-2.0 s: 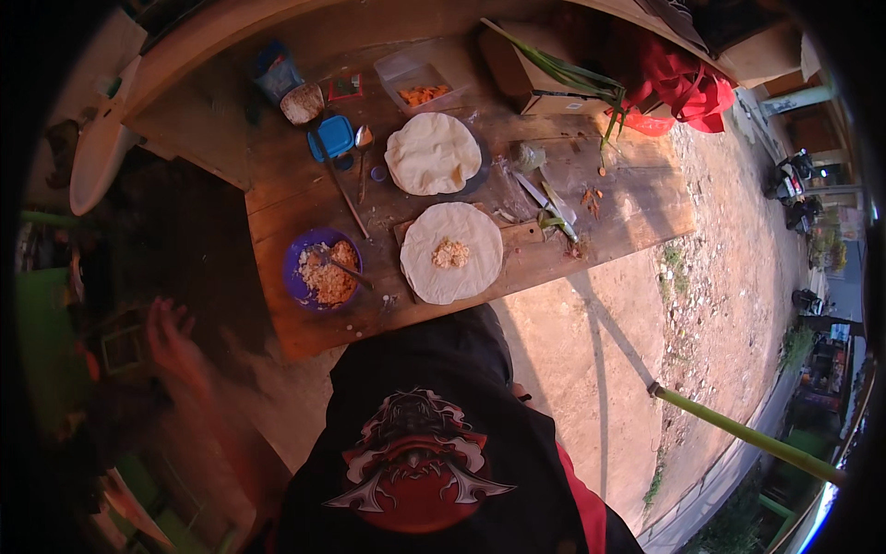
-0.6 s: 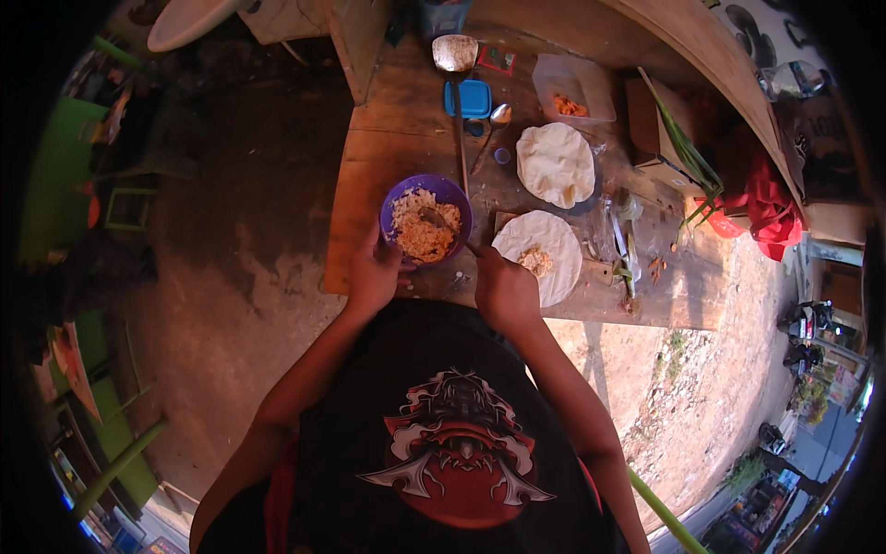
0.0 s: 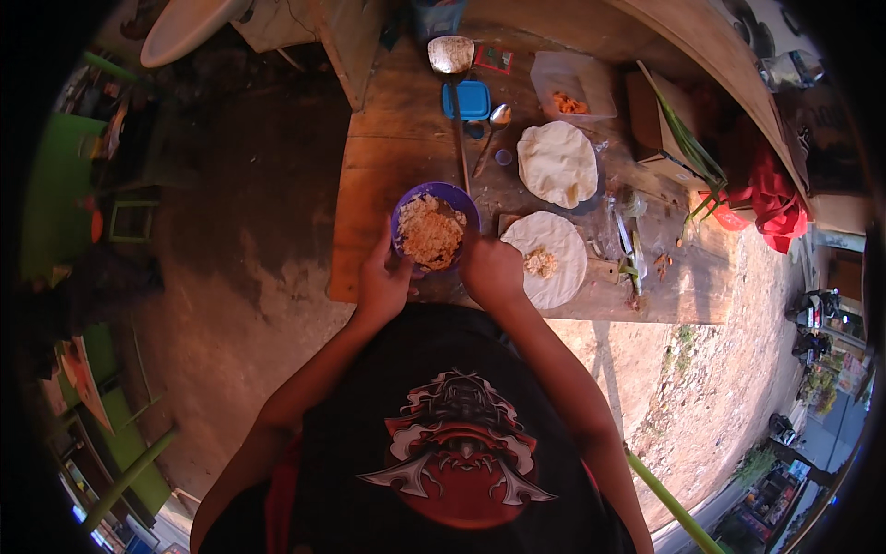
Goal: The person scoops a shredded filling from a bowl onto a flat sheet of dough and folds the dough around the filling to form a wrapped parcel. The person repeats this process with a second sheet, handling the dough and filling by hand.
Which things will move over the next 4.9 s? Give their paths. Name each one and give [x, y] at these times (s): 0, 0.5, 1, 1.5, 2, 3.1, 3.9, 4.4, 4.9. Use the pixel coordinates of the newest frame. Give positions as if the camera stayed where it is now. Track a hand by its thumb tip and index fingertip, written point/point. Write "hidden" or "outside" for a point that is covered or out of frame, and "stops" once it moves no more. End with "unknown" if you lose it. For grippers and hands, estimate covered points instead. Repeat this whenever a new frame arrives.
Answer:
metal spoon: [436, 230] [423, 226] [419, 245] [445, 241] [557, 271] [549, 273] [552, 266] [445, 241] [445, 241]
left hand: [409, 257]/[383, 215] [414, 251]/[387, 212] [414, 252]/[394, 221] [407, 255]/[392, 227] [401, 253]/[380, 224] [498, 305]/[500, 290] [455, 297]/[450, 284] [446, 282]/[438, 273] [333, 396]/[329, 387]
right hand: [471, 248]/[473, 241] [443, 266]/[445, 259] [440, 273]/[442, 271] [468, 263]/[467, 257] [567, 300]/[559, 295] [563, 298]/[553, 298] [564, 291]/[553, 292] [520, 237]/[520, 239] [591, 378]/[595, 368]

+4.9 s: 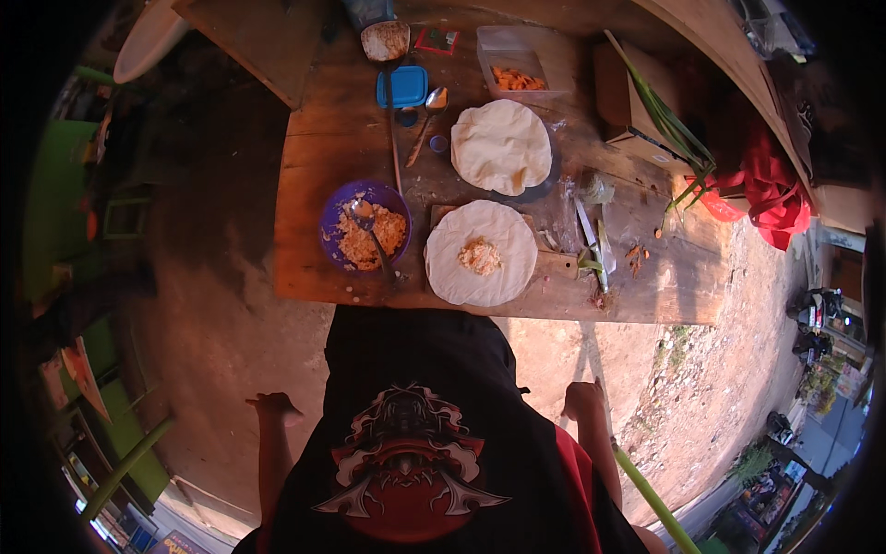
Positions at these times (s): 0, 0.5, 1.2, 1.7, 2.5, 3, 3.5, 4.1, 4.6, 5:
left hand: [290, 384]/[289, 375] [289, 335]/[284, 320] [312, 376]/[304, 370] [313, 367]/[306, 360] [319, 371]/[312, 366] [316, 368]/[309, 362] stops
right hand: [552, 380]/[559, 369] [468, 165]/[473, 145] [519, 145]/[513, 142] [494, 162]/[494, 153] [501, 152]/[501, 147] [476, 167]/[485, 158] [490, 158]/[492, 157] [522, 146]/[519, 143] [480, 173]/[483, 165] [469, 188]/[467, 180]

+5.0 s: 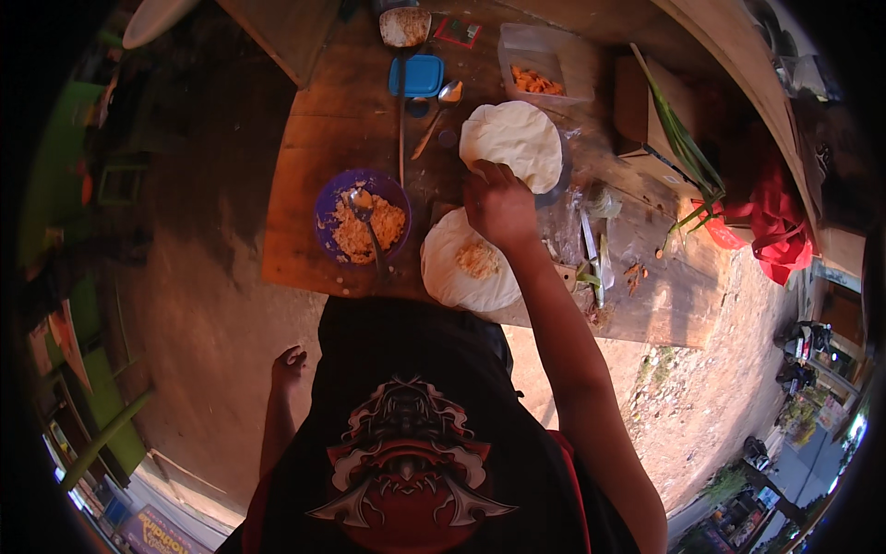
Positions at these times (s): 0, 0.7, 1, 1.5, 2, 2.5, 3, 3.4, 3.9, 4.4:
left hand: [302, 351]/[299, 345] [299, 331]/[296, 320] [358, 307]/[358, 295] [422, 273]/[410, 267] [426, 265]/[414, 258] [428, 263]/[415, 260] [439, 267]/[426, 249] [435, 276]/[426, 272] [434, 273]/[425, 267] [434, 276]/[424, 276]
right hand: [473, 188]/[471, 180] [539, 260]/[542, 257] [528, 278]/[538, 274] [518, 274]/[525, 271] [513, 271]/[524, 272] [510, 277]/[526, 272] [515, 272]/[529, 269] [520, 274]/[534, 267] [511, 271]/[527, 261] [514, 282]/[529, 273]

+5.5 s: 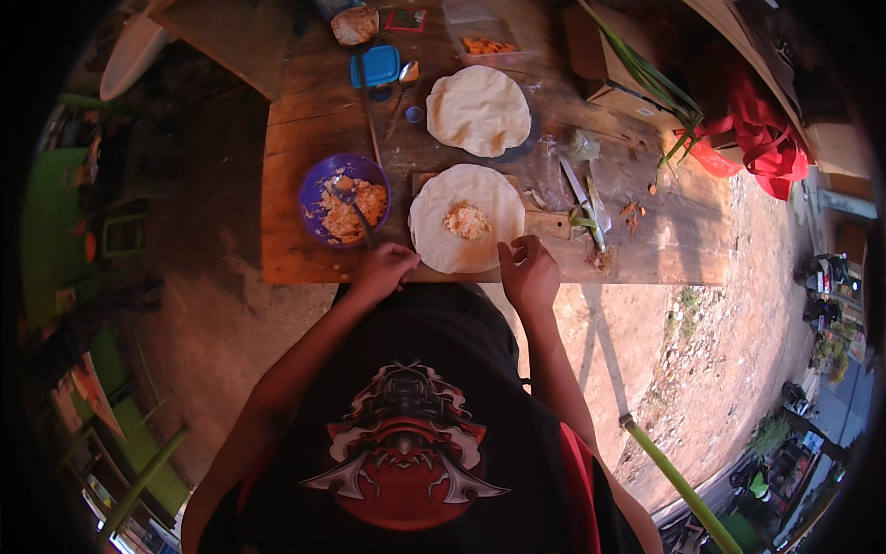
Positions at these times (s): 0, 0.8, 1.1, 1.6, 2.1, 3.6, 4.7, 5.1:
purple plastic bowl: [345, 199] [356, 201] [363, 202] [369, 204] [369, 204] [376, 209] stops
metal spoon: [356, 209] [364, 201] [383, 177] [391, 189] [377, 186] hidden [400, 209] [390, 195]
left hand: [416, 257]/[409, 258] [326, 230]/[325, 216] [327, 212]/[326, 188] [332, 195]/[335, 172] [333, 199]/[336, 183] [340, 215]/[339, 191] [341, 210]/[339, 182] [338, 207]/[336, 183]
right hand: [497, 245]/[510, 250] [389, 229]/[393, 218] [414, 213]/[401, 179] [412, 221]/[397, 189] [402, 221]/[384, 190] [395, 222]/[387, 189] [410, 231]/[406, 204] [405, 236]/[395, 200]

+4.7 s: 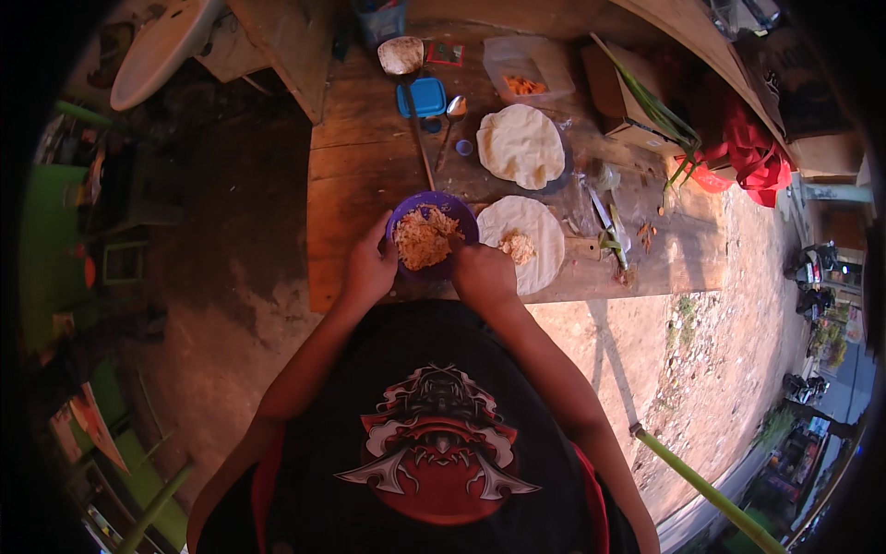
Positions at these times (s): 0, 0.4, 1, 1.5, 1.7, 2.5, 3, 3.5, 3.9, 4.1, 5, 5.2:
purple plastic bowl: [432, 235] [429, 240] [426, 241] [429, 240] [434, 248] [433, 262] [435, 264] [436, 261] [431, 257] [428, 250] [431, 252] [433, 255]
metal spoon: [450, 238] [441, 225] [441, 230] [441, 235] [443, 237] [454, 251] [456, 282] [464, 257] [452, 257] [446, 247] [438, 247] [447, 231]
left hand: [391, 240]/[387, 211] [389, 236]/[383, 212] [386, 244]/[377, 218] [394, 257]/[387, 222] [395, 258]/[390, 225] [404, 271]/[394, 237] [402, 270]/[398, 229] [401, 270]/[397, 229] [394, 261]/[392, 225] [394, 259]/[389, 222] [393, 257]/[392, 220] [393, 254]/[396, 218]
right hand: [461, 259]/[455, 233] [458, 264]/[447, 230] [468, 262]/[448, 234] [461, 263]/[445, 238] [467, 260]/[451, 237] [477, 280]/[469, 249] [472, 297]/[462, 271] [478, 274]/[473, 249] [476, 285]/[459, 254] [487, 285]/[466, 253] [474, 275]/[460, 244] [468, 263]/[453, 233]

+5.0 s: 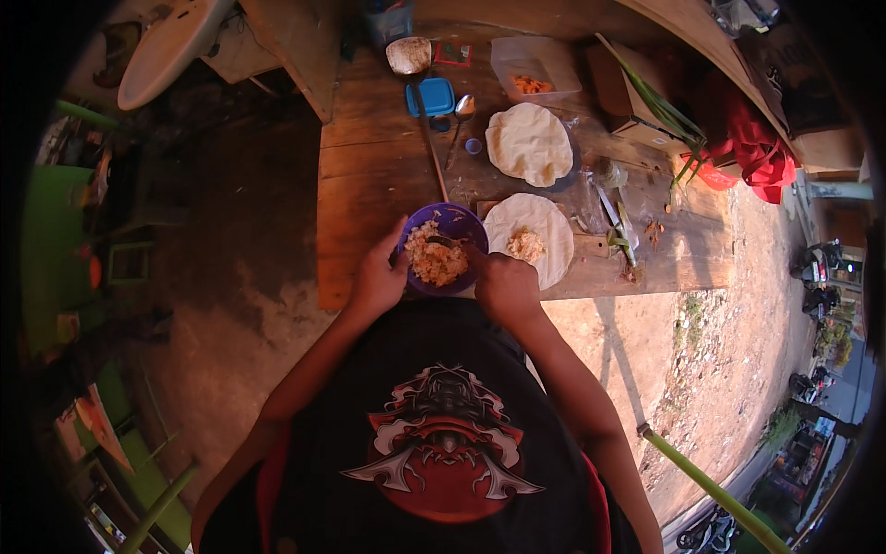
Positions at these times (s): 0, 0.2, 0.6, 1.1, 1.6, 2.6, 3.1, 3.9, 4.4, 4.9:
purple plastic bowl: [443, 248] [445, 251] [443, 245] [441, 242] [407, 222] [405, 213] stops
metal spoon: [450, 244] [459, 228] [463, 259] [455, 252] [438, 220] stops
left hand: [404, 254]/[404, 217] [405, 251]/[407, 216] [401, 251]/[403, 216] [401, 253]/[392, 217] [374, 244]/[356, 219] [413, 275]/[410, 266] [473, 254]/[457, 253] [465, 254]/[450, 248] [472, 262]/[458, 260] [478, 261]/[464, 261]
right hand: [485, 272]/[471, 241] [479, 260]/[464, 230] [486, 281]/[471, 254] [473, 278]/[464, 245] [540, 277]/[554, 263] [552, 279]/[555, 286] [552, 262]/[561, 263] [568, 243]/[575, 247] [556, 253]/[565, 249] [554, 253]/[561, 255]

